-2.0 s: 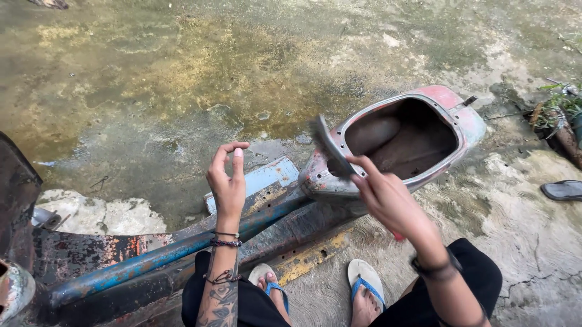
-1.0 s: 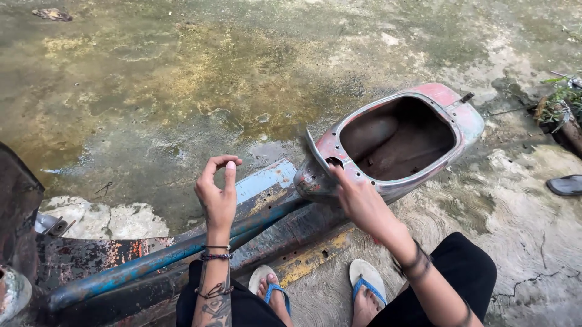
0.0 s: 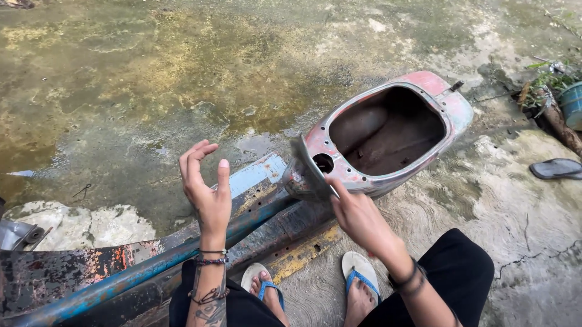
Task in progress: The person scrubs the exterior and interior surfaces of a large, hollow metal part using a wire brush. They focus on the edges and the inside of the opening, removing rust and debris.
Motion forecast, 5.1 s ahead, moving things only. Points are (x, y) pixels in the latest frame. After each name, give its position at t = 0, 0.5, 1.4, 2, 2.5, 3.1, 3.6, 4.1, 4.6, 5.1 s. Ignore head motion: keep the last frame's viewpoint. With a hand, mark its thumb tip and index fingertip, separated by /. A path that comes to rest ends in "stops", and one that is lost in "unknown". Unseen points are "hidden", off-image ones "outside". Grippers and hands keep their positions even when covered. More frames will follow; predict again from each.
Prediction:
wire brush with red handle: (322, 177) (322, 188) (311, 178) (313, 187) (302, 170) (304, 168) (281, 147) (296, 159) (304, 176) (305, 190)
left hand: (220, 158)/(215, 147) (220, 157)/(218, 148) (259, 166)/(254, 160) (275, 204)/(252, 194) (274, 210)/(251, 211) stops
right hand: (333, 201)/(323, 182) (334, 220)/(330, 192) (326, 206)/(315, 187) (329, 224)/(321, 192) (322, 202)/(308, 178) (323, 197)/(310, 178) (301, 176)/(289, 156) (314, 188)/(301, 168) (321, 207)/(309, 188) (321, 223)/(311, 199)

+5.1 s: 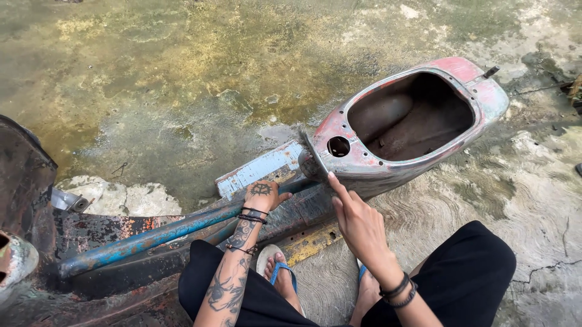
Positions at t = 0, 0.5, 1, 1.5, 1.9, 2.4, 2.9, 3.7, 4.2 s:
wire brush with red handle: (324, 169) (301, 203) (304, 210) (299, 202) (295, 193) (295, 184) (299, 190) (318, 224) (315, 221)
left hand: (291, 194)/(274, 191) (265, 140)/(273, 129) (267, 152)/(273, 140) (263, 138)/(264, 122) (258, 132)/(255, 115) (256, 125)/(252, 107) (257, 133)/(254, 113) (275, 175)/(275, 165) (279, 173)/(274, 167)
right hand: (338, 201)/(329, 178) (301, 230)/(306, 210) (305, 240)/(323, 230) (307, 223)/(297, 232) (302, 211)/(293, 219) (303, 203)/(296, 213) (310, 210)/(302, 220) (331, 246)/(328, 257) (327, 244)/(328, 253)

